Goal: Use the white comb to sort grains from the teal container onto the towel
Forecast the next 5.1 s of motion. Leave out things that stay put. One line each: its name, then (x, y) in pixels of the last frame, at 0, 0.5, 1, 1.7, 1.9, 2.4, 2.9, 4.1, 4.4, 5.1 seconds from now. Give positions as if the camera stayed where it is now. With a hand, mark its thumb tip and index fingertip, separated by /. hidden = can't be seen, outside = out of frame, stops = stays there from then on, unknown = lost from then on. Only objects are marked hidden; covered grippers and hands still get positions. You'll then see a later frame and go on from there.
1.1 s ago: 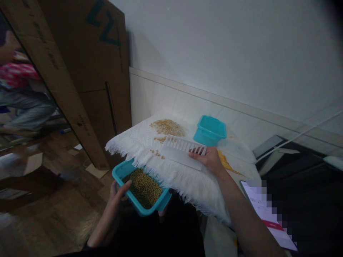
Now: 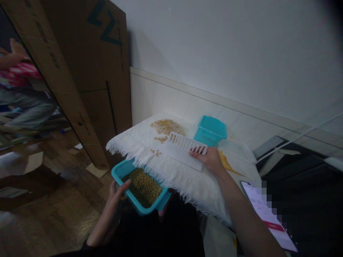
white slotted comb: (185, 150) (181, 149) (177, 152) (180, 152) (190, 149) (171, 148) (160, 158) (165, 131) (165, 133) (164, 134)
teal container with grains: (141, 186) (139, 185) (139, 185) (139, 185) (139, 185) (134, 182) stops
left hand: (132, 178)/(122, 176) (129, 178)/(121, 175) (129, 178)/(120, 176) (129, 178)/(121, 175) (129, 178)/(120, 176) (124, 176)/(116, 174) stops
right hand: (187, 152)/(190, 152) (184, 152)/(185, 152) (180, 155)/(183, 155) (184, 153)/(186, 154) (190, 148)/(193, 149) (174, 151)/(175, 154) (167, 161)/(170, 170) (168, 136)/(170, 140) (167, 138)/(169, 140) (166, 138)/(167, 138)

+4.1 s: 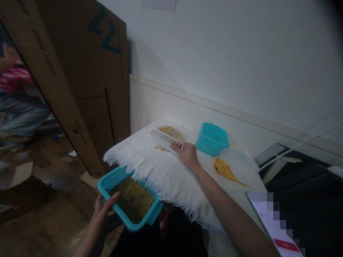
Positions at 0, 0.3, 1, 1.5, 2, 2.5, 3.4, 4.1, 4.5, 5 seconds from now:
white slotted comb: (167, 140) (166, 142) (166, 143) (162, 149) (161, 150) (160, 153) (188, 163) (184, 167) (180, 171) (176, 169)
teal container with grains: (130, 198) (131, 197) (132, 198) (131, 197) (131, 197) (132, 197) (142, 202) stops
right hand: (170, 145)/(172, 149) (169, 147)/(170, 149) (168, 148)/(169, 147) (166, 152)/(167, 151) (164, 154)/(165, 151) (164, 157)/(165, 157) (191, 166)/(192, 168) (188, 171)/(187, 171) (185, 174)/(183, 173) (182, 174)/(181, 174)

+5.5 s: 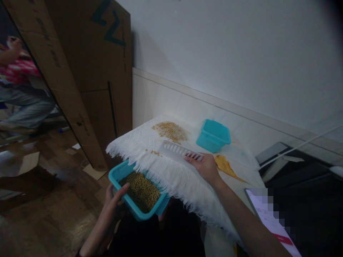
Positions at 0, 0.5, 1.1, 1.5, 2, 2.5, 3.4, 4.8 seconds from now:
white slotted comb: (180, 153) (176, 158) (173, 154) (169, 155) (165, 149) (177, 140) (175, 138) (166, 147)
teal container with grains: (139, 189) (138, 188) (135, 187) (131, 185) (130, 185) (129, 185) (133, 187) (135, 187)
left hand: (130, 182)/(118, 180) (129, 182)/(117, 179) (126, 180)/(115, 179) (122, 178)/(110, 177) (121, 178)/(110, 177) (121, 179)/(110, 177) (125, 180)/(114, 178) (126, 181)/(116, 178)
right hand: (183, 157)/(184, 159) (181, 162)/(182, 162) (178, 159)/(177, 161) (173, 159)/(172, 160) (169, 155)/(166, 154) (179, 143)/(180, 146) (177, 143)/(179, 144) (169, 151)/(171, 149)

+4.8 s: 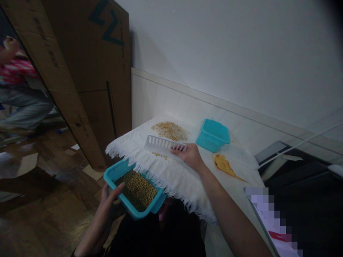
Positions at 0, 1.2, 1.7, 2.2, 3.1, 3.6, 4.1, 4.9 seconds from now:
white slotted comb: (165, 147) (164, 149) (168, 145) (163, 150) (184, 157) (187, 166) (180, 176) (176, 169)
right hand: (169, 151)/(170, 149) (168, 152)/(171, 150) (171, 148)/(175, 149) (167, 153)/(169, 151) (189, 160)/(191, 163) (191, 168)/(191, 169) (188, 177)/(186, 177) (180, 172)/(180, 171)

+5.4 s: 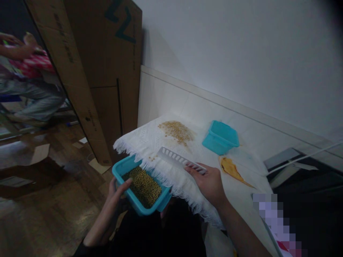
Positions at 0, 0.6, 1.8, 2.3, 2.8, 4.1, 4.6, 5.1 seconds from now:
white slotted comb: (179, 163) (176, 164) (201, 153) (197, 143) (191, 143) (179, 151) (177, 153) (183, 153)
right hand: (185, 166)/(183, 167) (181, 166)/(180, 166) (204, 154)/(207, 155) (199, 145)/(202, 148) (194, 146)/(196, 148) (184, 154)/(183, 152) (183, 157)/(181, 156) (187, 158)/(185, 160)

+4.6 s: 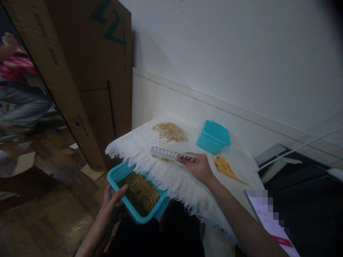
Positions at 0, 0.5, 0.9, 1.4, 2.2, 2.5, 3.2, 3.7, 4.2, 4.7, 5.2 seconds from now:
white slotted comb: (171, 156) (177, 155) (177, 159) (169, 163) (186, 164) (185, 163) (186, 164) (186, 165) (178, 165) (180, 167) (190, 165)
right hand: (177, 159)/(176, 158) (181, 160)/(180, 162) (180, 164)/(179, 166) (173, 168)/(173, 171) (190, 168)/(188, 170) (189, 168)/(188, 173) (190, 167)/(188, 170) (189, 170)/(187, 173) (183, 169)/(182, 175) (185, 171)/(183, 172) (195, 168)/(193, 172)

